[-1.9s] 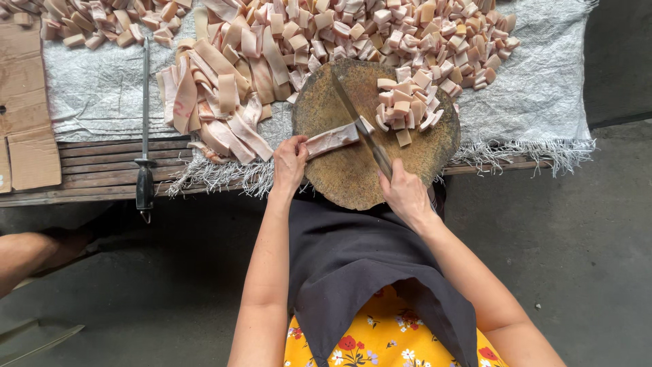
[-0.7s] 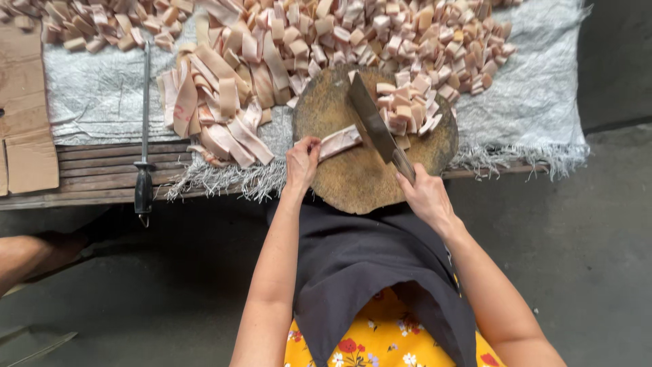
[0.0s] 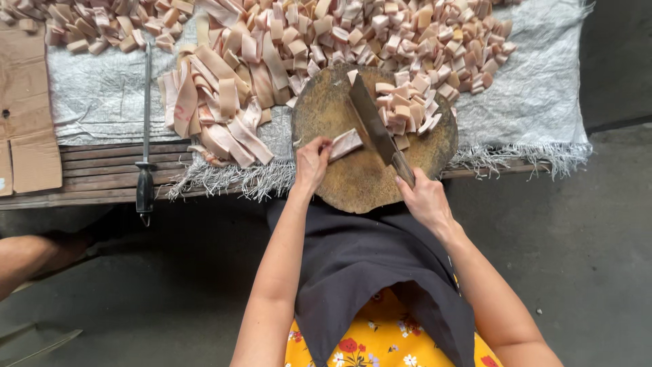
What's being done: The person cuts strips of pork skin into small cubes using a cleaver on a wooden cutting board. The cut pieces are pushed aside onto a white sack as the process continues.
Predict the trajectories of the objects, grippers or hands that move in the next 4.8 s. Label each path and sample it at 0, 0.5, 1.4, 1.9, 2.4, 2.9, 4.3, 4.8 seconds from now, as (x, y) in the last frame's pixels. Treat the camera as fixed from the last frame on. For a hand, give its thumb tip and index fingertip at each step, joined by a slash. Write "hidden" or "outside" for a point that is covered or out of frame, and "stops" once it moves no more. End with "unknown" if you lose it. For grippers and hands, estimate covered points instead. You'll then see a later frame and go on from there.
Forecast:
cleaver with wooden handle: (378, 128) (363, 134) (375, 130) (372, 115) (354, 134) (433, 96) (442, 86) (406, 129)
pale pork skin strip: (344, 145) (350, 146) (344, 147) (359, 145) (354, 146) (356, 128) hidden hidden
left hand: (329, 144)/(330, 137) (334, 142)/(334, 137) (332, 142)/(335, 134) (359, 154)/(348, 136) (348, 151)/(342, 136) (352, 133)/(351, 126) (383, 72)/(385, 51) (319, 74)/(327, 62)
right hand: (397, 176)/(408, 172) (383, 177)/(396, 171) (396, 180)/(407, 175) (392, 174)/(401, 167) (374, 186)/(388, 184) (430, 165)/(439, 163) (437, 148)/(445, 146) (419, 183)/(430, 176)

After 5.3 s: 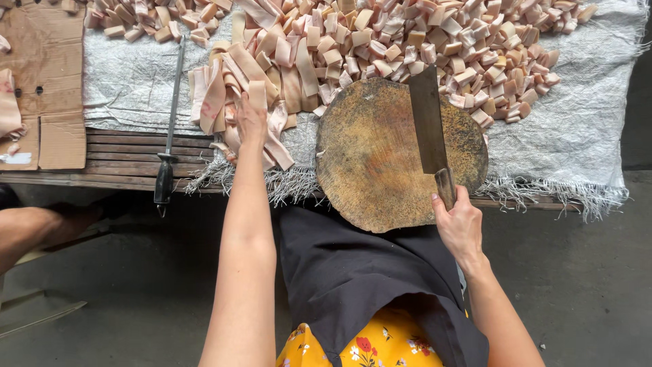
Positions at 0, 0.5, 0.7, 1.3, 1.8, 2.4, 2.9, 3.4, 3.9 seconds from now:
cleaver with wooden handle: (430, 133) (425, 134) (442, 142) (437, 142) (402, 142) (448, 114) (419, 133) (409, 133) (395, 143)
pale pork skin strip: (257, 97) (287, 82) (377, 104) (380, 155) (379, 157) (378, 158) (378, 157) (372, 154) (380, 154)
left hand: (261, 110)/(246, 97) (294, 98)/(298, 90) (356, 139)/(371, 123) (353, 163)/(357, 154) (346, 161)/(342, 157) (344, 160)/(341, 156) (346, 159)/(343, 156) (348, 157)/(346, 153) (356, 156)/(354, 151)
right hand: (434, 196)/(446, 192) (434, 192)/(447, 186) (444, 199)/(456, 196) (440, 196)/(451, 194) (414, 192)/(430, 187) (443, 182)/(450, 184) (430, 187)/(441, 185) (421, 186)/(432, 185) (408, 189)/(422, 189)

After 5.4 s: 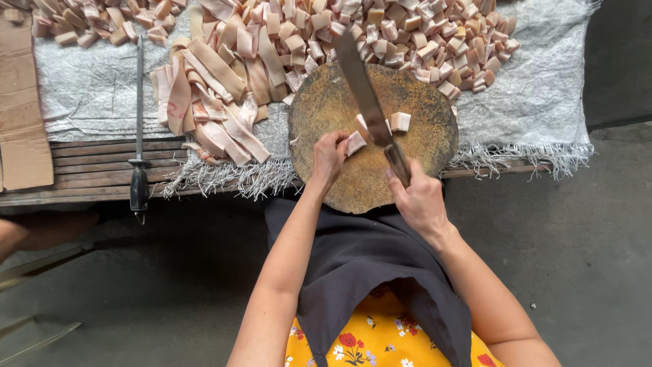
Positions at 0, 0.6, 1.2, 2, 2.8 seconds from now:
cleaver with wooden handle: (370, 104) (374, 109) (380, 136) (412, 118) (379, 117)
long pale pork skin strip: (247, 139) (247, 139) (240, 134) (355, 134) (345, 148)
left hand: (345, 141)/(345, 137) (340, 145)/(336, 133) (259, 141)/(241, 143) (322, 144)/(326, 148) (316, 158)/(310, 155)
right hand: (390, 175)/(400, 168) (389, 173)/(395, 174) (397, 184)/(408, 181) (414, 171)/(425, 176) (396, 167)/(409, 166)

